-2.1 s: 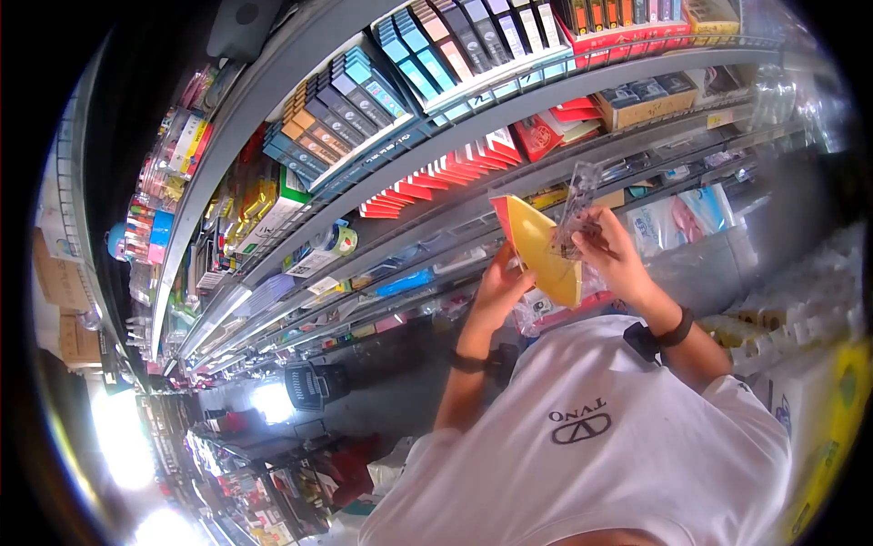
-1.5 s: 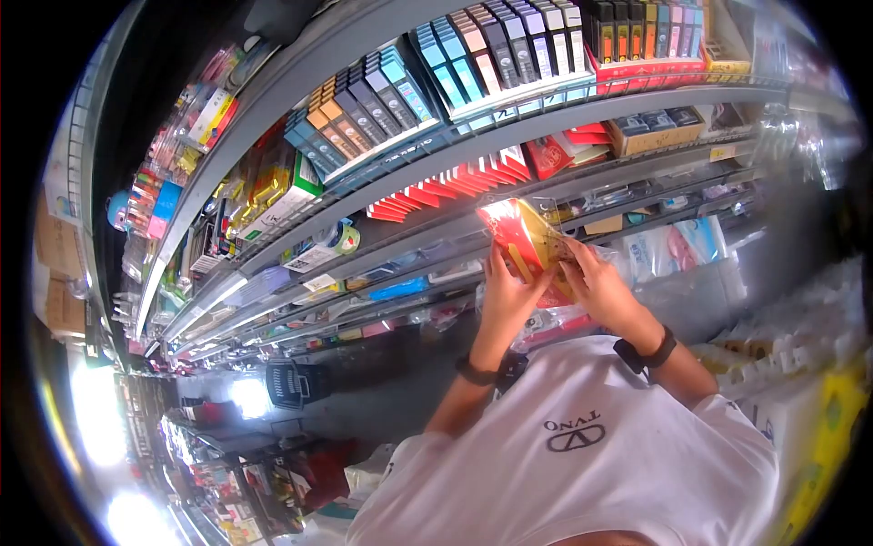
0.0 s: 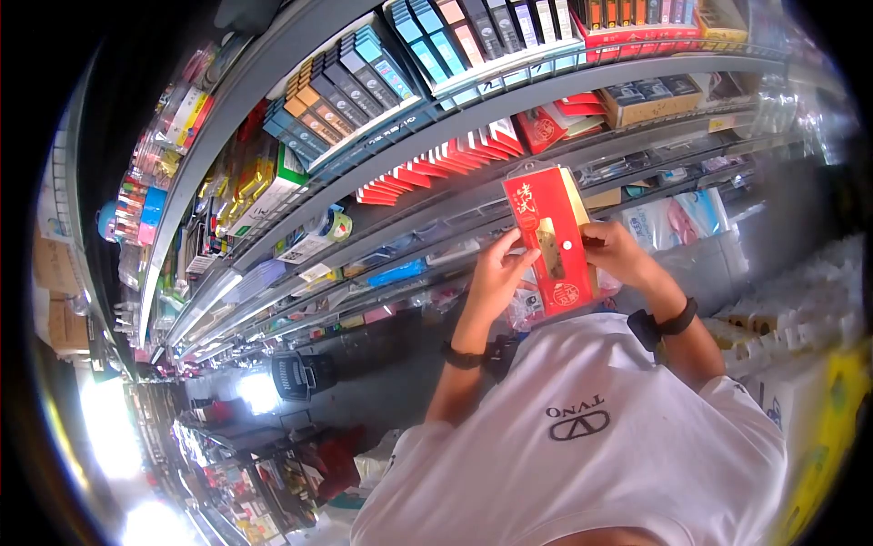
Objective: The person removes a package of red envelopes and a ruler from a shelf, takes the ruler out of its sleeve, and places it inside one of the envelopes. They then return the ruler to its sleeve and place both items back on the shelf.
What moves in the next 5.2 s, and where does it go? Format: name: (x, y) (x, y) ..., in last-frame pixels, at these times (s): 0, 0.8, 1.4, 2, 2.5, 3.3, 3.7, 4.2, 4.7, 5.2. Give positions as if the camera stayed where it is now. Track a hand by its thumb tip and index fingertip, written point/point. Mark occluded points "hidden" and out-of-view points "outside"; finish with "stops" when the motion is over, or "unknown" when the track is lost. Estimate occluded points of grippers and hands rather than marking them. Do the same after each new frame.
red and gold ruler sleeve: (551, 240) (550, 244) (554, 243) (565, 243) (568, 234) (553, 245) (554, 241) (608, 244) (654, 191) (679, 201)
left hand: (538, 252)/(535, 228) (545, 255)/(535, 231) (552, 255)/(543, 231) (559, 266)/(552, 245) (539, 252)/(539, 231) (483, 247)/(489, 237) (478, 245)/(495, 235) (561, 270)/(562, 261) (634, 232)/(628, 208) (648, 235)/(638, 218)
right hand: (577, 251)/(566, 243) (578, 249)/(574, 243) (582, 255)/(573, 246) (579, 262)/(571, 248) (572, 259)/(564, 234) (621, 228)/(602, 224) (617, 220)/(600, 218) (646, 203)/(642, 191) (684, 210)/(676, 191) (701, 212)/(685, 198)

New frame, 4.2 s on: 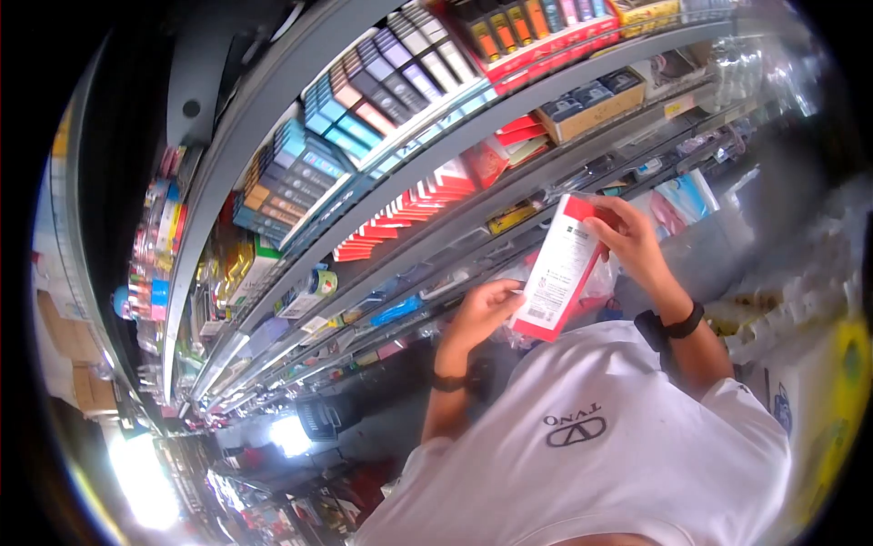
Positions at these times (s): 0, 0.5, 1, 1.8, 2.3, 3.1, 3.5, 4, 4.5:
red and gold ruler sleeve: (561, 268) (607, 202) (636, 206) (486, 194) (440, 192) hidden hidden hidden hidden
red and gold ruler sleeve: (486, 162) (486, 162) (486, 162) hidden hidden (486, 168) (481, 169) (528, 167) (524, 218)
left hand: (520, 300)/(522, 290) (590, 249)/(581, 225) (606, 248)/(595, 232) (453, 264)/(447, 253) (438, 207)/(423, 188) (448, 195)/(429, 183) (447, 196)/(428, 178) (455, 206)/(441, 196) (538, 247)/(534, 234)
right hand: (590, 221)/(587, 208) (639, 216)/(631, 195) (659, 213)/(641, 201) (508, 208)/(518, 208) (450, 185)/(446, 170) (487, 172)/(494, 160) (469, 169)/(472, 154) (555, 173)/(554, 168) (563, 250)/(567, 208)

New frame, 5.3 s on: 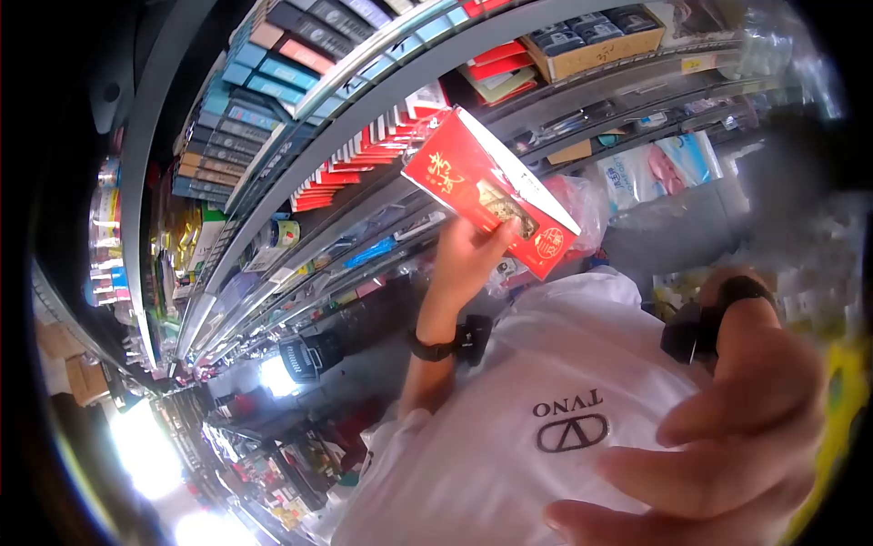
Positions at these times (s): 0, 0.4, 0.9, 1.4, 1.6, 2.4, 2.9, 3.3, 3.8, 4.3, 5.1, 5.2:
red and gold ruler sleeve: (491, 194) (464, 194) (435, 197) (455, 206) (463, 211) (490, 211) (499, 214) (498, 215) (506, 198) (525, 215) (469, 220) (452, 220)
clear plastic ruler set: hidden hidden hidden hidden hidden hidden hidden hidden hidden (519, 233) (541, 226) (541, 219)
left hand: (514, 222)/(510, 206) (482, 224)/(480, 213) (456, 224)/(454, 209) (484, 243)/(478, 219) (479, 246)/(477, 221) (499, 242)/(464, 185) (486, 245)/(463, 189) (489, 246)/(468, 198) (523, 250)/(462, 190) (503, 241)/(483, 195) (445, 237)/(438, 223) (432, 235)/(426, 225)
right hand: (576, 531)/(564, 526) (519, 507)/(493, 487) (484, 400)/(442, 410) (510, 217)/(488, 186) (527, 207)/(519, 185) (526, 253)/(517, 217) (541, 224)/(554, 197) (546, 233)/(546, 220) (521, 259)/(516, 242) (527, 248)/(515, 225) (564, 243)/(560, 232) (569, 237)/(569, 231)

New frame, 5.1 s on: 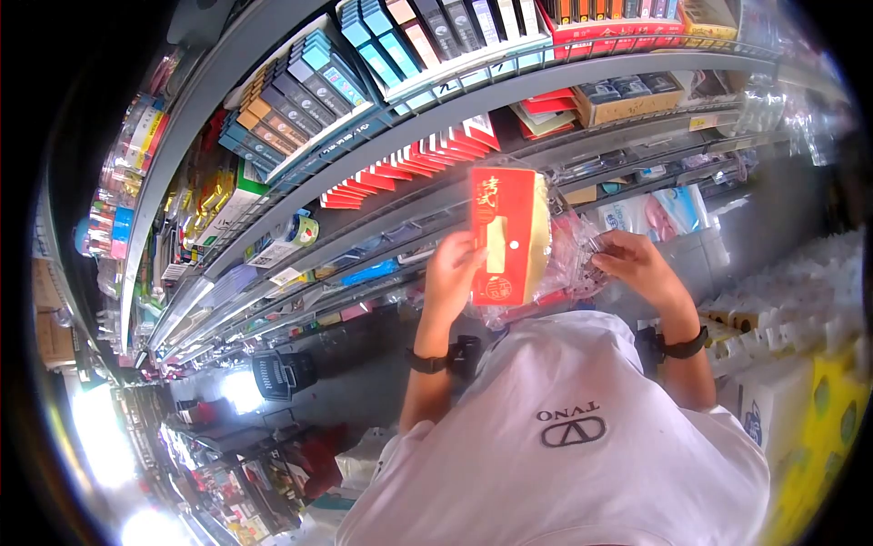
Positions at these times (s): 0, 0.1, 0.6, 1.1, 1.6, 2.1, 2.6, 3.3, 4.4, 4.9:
red and gold ruler sleeve: (506, 238) (488, 236) (508, 231) (541, 248) (503, 240) (534, 238) (537, 242) (507, 247) (483, 235) (509, 238)
clear plastic ruler set: (577, 246) (577, 239) (575, 224) (578, 222) (605, 204) (579, 212) (580, 217) (602, 216) (611, 211) (575, 228)
left hand: (483, 250)/(476, 237) (469, 248)/(462, 238) (498, 249)/(500, 232) (529, 256)/(526, 255) (488, 244)/(490, 243) (525, 249)/(524, 249) (536, 258)/(530, 252) (493, 249)/(494, 247) (463, 244)/(471, 240) (501, 247)/(500, 241)
right hand: (597, 260)/(591, 252) (602, 255)/(599, 252) (587, 246)/(584, 237) (570, 245)/(576, 226) (590, 230)/(597, 217) (562, 242)/(573, 221) (575, 232)/(577, 223) (597, 234)/(602, 222) (621, 212)/(604, 218) (590, 234)/(578, 239)

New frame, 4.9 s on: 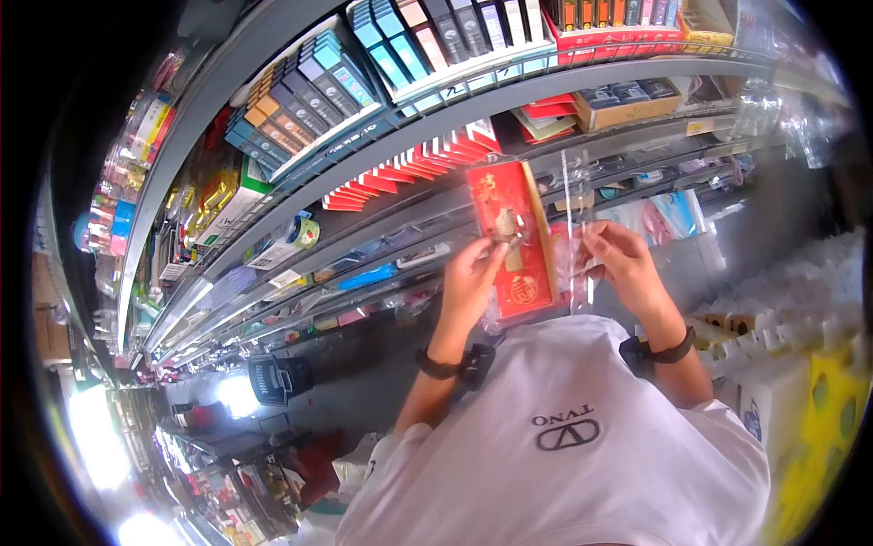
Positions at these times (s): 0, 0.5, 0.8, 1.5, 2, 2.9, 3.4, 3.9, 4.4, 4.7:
red and gold ruler sleeve: (511, 240) (515, 235) (538, 239) (542, 255) (538, 244) (538, 230) (544, 246) (540, 247) (538, 253) (524, 242)
clear plastic ruler set: (577, 229) (552, 236) (534, 232) (530, 242) (522, 239) (539, 233) (544, 239) (545, 241) (544, 245) (535, 246)
left hand: (504, 249)/(503, 243) (505, 248)/(506, 241) (531, 263)/(526, 249) (535, 269)/(540, 256) (519, 242)/(526, 237) (527, 240)/(524, 246) (549, 267)/(541, 252) (549, 278)/(542, 250) (549, 281)/(540, 251) (520, 255)/(514, 227)
right hand: (592, 235)/(580, 240) (566, 247)/(565, 240) (547, 250)/(556, 239) (547, 246)/(547, 224) (542, 253)/(535, 225) (532, 252)/(536, 236) (550, 235)/(555, 218) (545, 237)/(550, 223) (550, 235)/(549, 222) (544, 249)/(539, 233)

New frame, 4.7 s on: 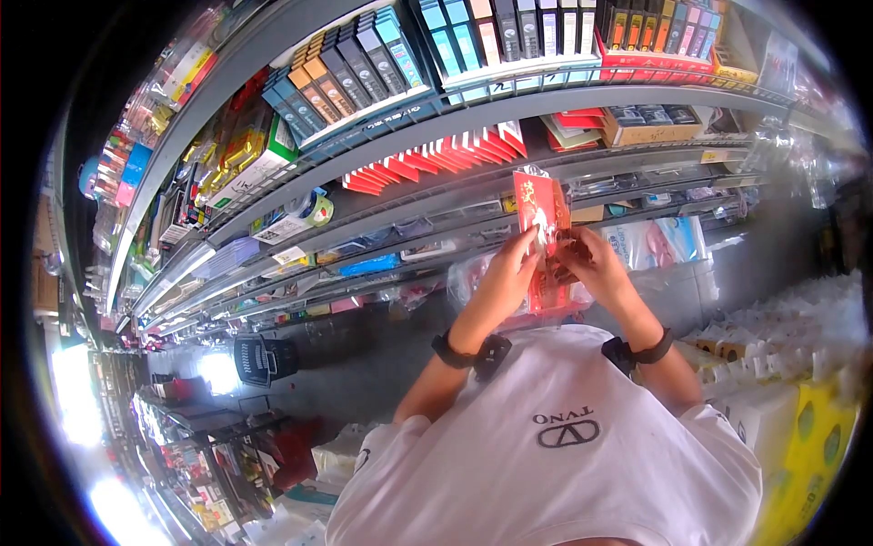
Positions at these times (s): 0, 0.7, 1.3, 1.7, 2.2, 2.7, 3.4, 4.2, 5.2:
red and gold ruler sleeve: (543, 243) (554, 255) (547, 259) (524, 248) (531, 235) (545, 245) (540, 243) (540, 253) (532, 199)
clear plastic ruler set: (552, 248) (559, 249) (552, 254) (570, 244) (574, 244) (591, 239) (612, 227) (634, 281) (672, 242)
left hand: (538, 256)/(535, 228) (548, 270)/(556, 242) (545, 273)/(542, 243) (504, 252)/(514, 240) (529, 256)/(506, 221) (527, 252)/(524, 223) (521, 254)/(519, 222) (526, 267)/(499, 188) (538, 260)/(473, 160)
right hand: (561, 252)/(557, 237) (566, 260)/(562, 232) (551, 248)/(552, 234) (572, 242)/(571, 228) (566, 260)/(567, 244) (595, 242)/(585, 229) (607, 234)/(606, 215) (609, 266)/(599, 262) (639, 248)/(640, 227)

